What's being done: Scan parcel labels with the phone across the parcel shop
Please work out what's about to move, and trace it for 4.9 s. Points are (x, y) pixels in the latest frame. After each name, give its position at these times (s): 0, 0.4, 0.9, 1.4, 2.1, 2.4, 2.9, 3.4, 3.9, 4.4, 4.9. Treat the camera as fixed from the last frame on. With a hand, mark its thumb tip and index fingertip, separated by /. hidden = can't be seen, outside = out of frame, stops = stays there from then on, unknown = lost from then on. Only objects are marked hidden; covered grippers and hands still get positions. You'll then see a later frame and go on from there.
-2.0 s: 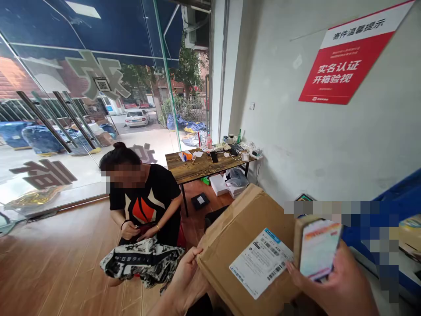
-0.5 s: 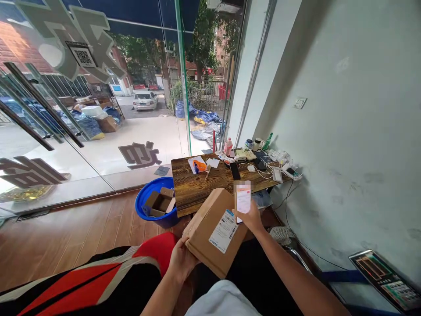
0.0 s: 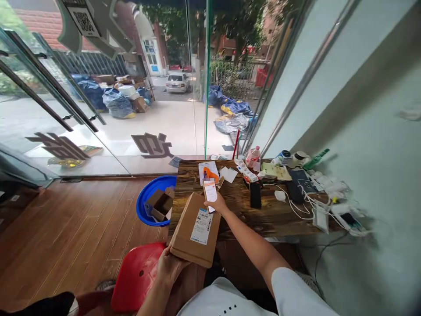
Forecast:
smartphone: (210, 194) (213, 175) (235, 179) (240, 183) (236, 189) (235, 186) (234, 186) (235, 184) (232, 185) (229, 183) (228, 184)
cardboard box with blue-and-white label: (197, 229) (199, 219) (201, 207) stops
right hand: (205, 203)/(210, 195) (209, 184)/(209, 177) (241, 178)/(234, 175) (242, 183)/(239, 179) (239, 193)/(236, 184) (240, 187)/(235, 182) (241, 188)/(233, 182) (240, 192)/(233, 180) (237, 193)/(231, 182) (234, 191)/(229, 180) (232, 193)/(228, 180)

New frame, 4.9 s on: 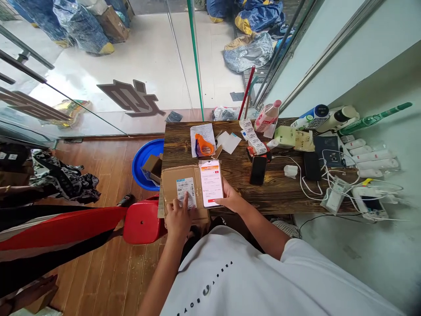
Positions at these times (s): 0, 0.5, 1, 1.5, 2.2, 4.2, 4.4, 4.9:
smartphone: (211, 183) (215, 189) (205, 206) (188, 216) (108, 284) outside outside outside
left hand: (192, 206)/(187, 193) (193, 205)/(184, 191) (187, 218)/(184, 205) (171, 208)/(182, 206) (75, 283)/(104, 271) unknown
right hand: (214, 203)/(213, 175) (217, 211)/(216, 182) (205, 232)/(207, 196) (191, 216)/(188, 208) (106, 283)/(105, 268) outside outside unknown

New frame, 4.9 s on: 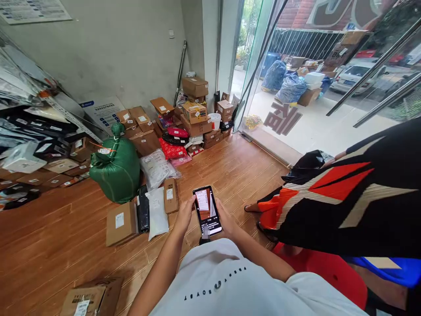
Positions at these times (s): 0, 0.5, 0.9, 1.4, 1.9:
smartphone: (207, 212) (198, 205) (201, 201) stops
left hand: (197, 195)/(204, 200) (186, 190)/(194, 194) (190, 186)/(198, 190) (192, 183)/(200, 190) (192, 194)/(199, 194)
right hand: (217, 201)/(207, 198) (205, 194)/(197, 194) (208, 192)/(200, 192) stops

